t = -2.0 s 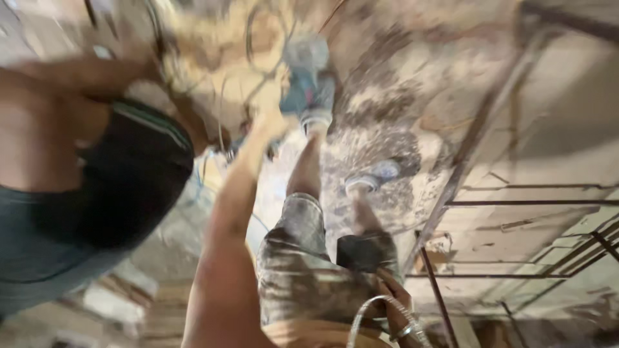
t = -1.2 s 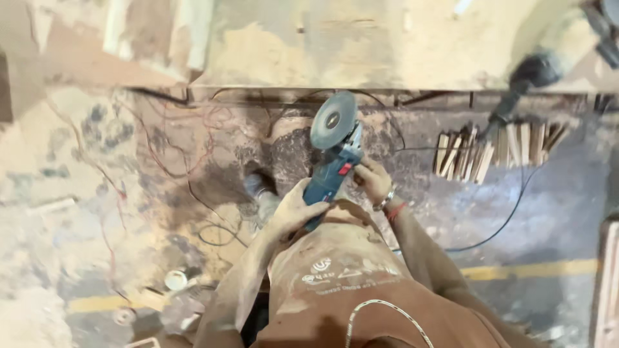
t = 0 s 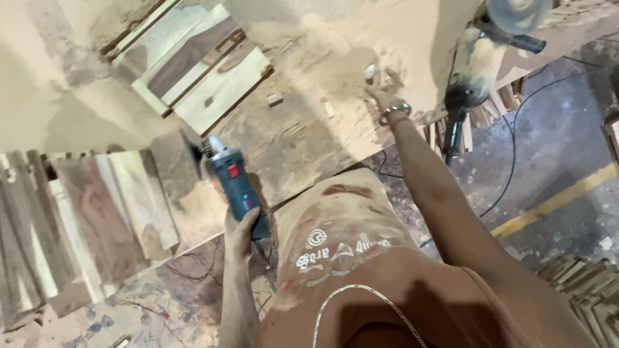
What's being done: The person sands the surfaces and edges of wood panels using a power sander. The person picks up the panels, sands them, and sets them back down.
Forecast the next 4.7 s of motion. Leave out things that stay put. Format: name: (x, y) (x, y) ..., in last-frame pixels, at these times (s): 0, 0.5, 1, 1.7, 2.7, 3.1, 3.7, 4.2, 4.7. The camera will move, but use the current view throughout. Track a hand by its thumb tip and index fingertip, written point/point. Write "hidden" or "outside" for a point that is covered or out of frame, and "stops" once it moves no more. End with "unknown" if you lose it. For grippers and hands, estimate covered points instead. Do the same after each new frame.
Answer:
blue angle grinder with sanding disc: (232, 179) (223, 139) (237, 117) (266, 121) (398, 67) (387, 74) (386, 96) (398, 98) (364, 74)
striped wood panel with a knot: (203, 72) (203, 72) (203, 72) (203, 72) (192, 90) (207, 81) (261, 104) stops
small white object: (370, 72) (407, 102) (553, 116) hidden hidden hidden hidden hidden hidden
left hand: (256, 210)/(250, 200) (240, 175)/(239, 166) (251, 155)/(247, 144) (276, 154)/(261, 142) (178, 111)/(154, 130) (196, 98)/(184, 107) (245, 128)/(236, 120) (255, 126)/(228, 124) (354, 142)/(337, 115)
right hand: (360, 82)/(387, 62) (415, 79)/(426, 73) (560, 85)/(567, 85) (592, 87)/(599, 81) (429, 68)/(385, 56) (414, 66)/(381, 42) (414, 86)/(375, 83) (415, 93)/(402, 73) (393, 66)/(362, 66)

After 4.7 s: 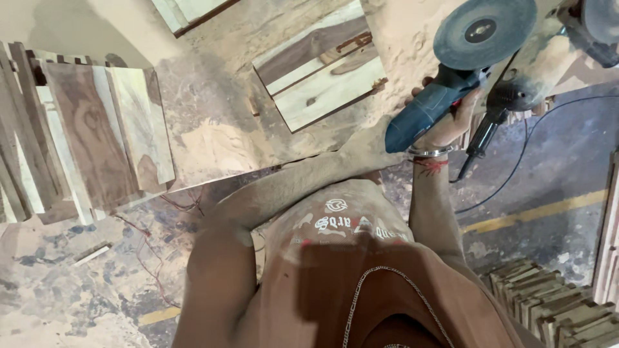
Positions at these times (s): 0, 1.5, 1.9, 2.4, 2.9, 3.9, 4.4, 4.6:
blue angle grinder with sanding disc: (447, 89) (348, 91) (358, 88) (332, 98) (353, 89) (366, 87) (359, 95) (345, 109)
left hand: (405, 159)/(394, 117) (294, 130)/(288, 116) (293, 132)/(287, 117) (291, 133)/(287, 119) (292, 133)/(288, 118) (292, 130)/(287, 115) (282, 112)/(278, 100) (272, 60)/(255, 36)
right hand: (482, 97)/(444, 75) (333, 108)/(361, 62) (340, 100)/(373, 59) (320, 112)/(350, 68) (336, 99)/(376, 58) (347, 94)/(390, 59) (341, 105)/(384, 69) (329, 120)/(366, 79)

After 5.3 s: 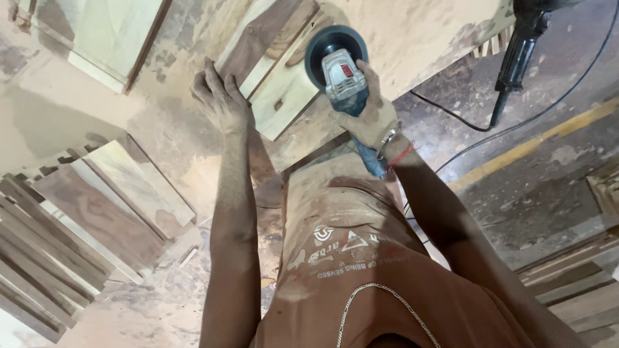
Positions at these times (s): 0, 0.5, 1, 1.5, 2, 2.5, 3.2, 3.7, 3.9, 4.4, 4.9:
blue angle grinder with sanding disc: (350, 99) (338, 111) (358, 97) (351, 103) (352, 98) (347, 100) (372, 81) (402, 63) (469, 48) (526, 49) (518, 80)
striped wood panel with a knot: (280, 64) (284, 58) (287, 58) (290, 57) (292, 52) (295, 49) (298, 46) (302, 46) (289, 37) (287, 58) (299, 118)
left hand: (229, 78)/(208, 60) (231, 73)/(206, 54) (233, 73)/(209, 54) (235, 72)/(209, 53) (237, 71)/(214, 55) (238, 68)/(216, 53) (244, 67)/(223, 52) (246, 65)/(223, 48) (311, 112)/(284, 65) (281, 117)/(281, 69) (287, 140)/(286, 112)
right hand: (332, 118)/(363, 60) (326, 131)/(351, 72) (339, 116)/(373, 56) (335, 122)/(369, 64) (335, 121)/(368, 61) (336, 124)/(368, 60) (347, 98)/(398, 38) (379, 79)/(429, 32) (443, 55)/(509, 13) (517, 68)/(546, 16) (496, 92)/(569, 5)

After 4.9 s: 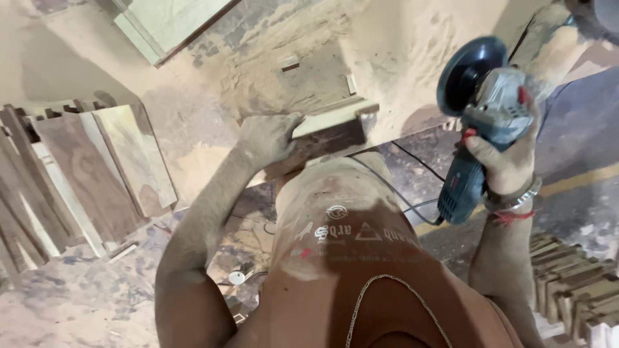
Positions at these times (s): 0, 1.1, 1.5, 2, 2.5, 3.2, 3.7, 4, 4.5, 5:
blue angle grinder with sanding disc: (488, 133) (404, 166) (414, 159) (394, 163) (421, 156) (427, 157) (402, 156) (427, 157) (404, 155) (386, 162)
striped wood panel with a knot: (314, 121) (310, 113) (311, 111) (308, 111) (311, 110) stops
left hand: (294, 139)/(300, 115) (290, 123)/(286, 122) (289, 124)/(287, 121) (289, 123)/(288, 119) (288, 124)/(285, 121) (286, 120)/(284, 120) (288, 122)/(286, 119) stops
right hand: (474, 137)/(525, 91) (386, 186)/(416, 124) (391, 180)/(427, 119) (377, 183)/(413, 118) (400, 171)/(443, 114) (405, 168)/(454, 113) (382, 180)/(423, 115) (406, 167)/(453, 116) (384, 176)/(426, 111) (370, 183)/(412, 114)

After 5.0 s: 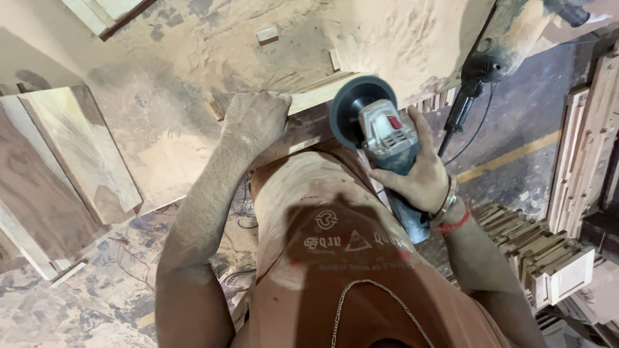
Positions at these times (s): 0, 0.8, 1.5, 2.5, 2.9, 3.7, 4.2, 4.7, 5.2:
blue angle grinder with sanding disc: (392, 157) (394, 157) (394, 154) (478, 137) (446, 115) (406, 125) (396, 132) (400, 132) (400, 135)
striped wood panel with a knot: (303, 99) (304, 98) (306, 97) (308, 80) (282, 77) (268, 66) stops
left hand: (282, 112)/(278, 109) (281, 112)/(279, 109) (284, 108)/(280, 105) (297, 91)/(302, 74) (269, 86)/(277, 55) (275, 75)/(273, 46) (267, 78)/(276, 48) stops
right hand: (375, 179)/(417, 108) (378, 178)/(418, 108) (377, 173)/(422, 104) (499, 157)/(468, 124) (447, 128)/(458, 70) (393, 148)/(423, 64) (381, 156)/(410, 71) (383, 156)/(419, 70) (385, 162)/(419, 75)

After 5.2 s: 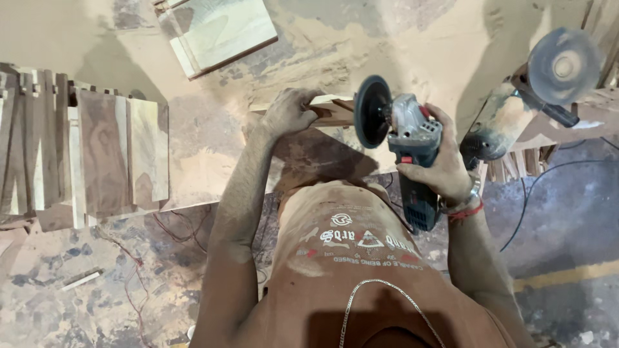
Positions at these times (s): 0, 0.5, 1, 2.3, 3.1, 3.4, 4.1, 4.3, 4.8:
blue angle grinder with sanding disc: (414, 151) (411, 151) (403, 149) (453, 159) (475, 180) (485, 180) (461, 165) (461, 165) (414, 182)
striped wood panel with a knot: (320, 108) (318, 110) (312, 111) (305, 129) (339, 122) (336, 122) (344, 121) (347, 121) (354, 113)
left hand: (313, 114)/(324, 95) (313, 116)/(322, 98) (303, 119)/(314, 100) (339, 167)/(330, 110) (318, 142)/(318, 132) (319, 157)/(319, 134) (327, 161)/(322, 131) (327, 161)/(324, 129) (316, 160)/(330, 126)
right hand: (402, 170)/(427, 109) (400, 170)/(424, 108) (395, 170)/(416, 104) (459, 165)/(449, 142) (490, 179)/(468, 166) (504, 182)/(486, 171) (463, 167)/(482, 143) (447, 181)/(483, 129) (406, 209)/(411, 138)

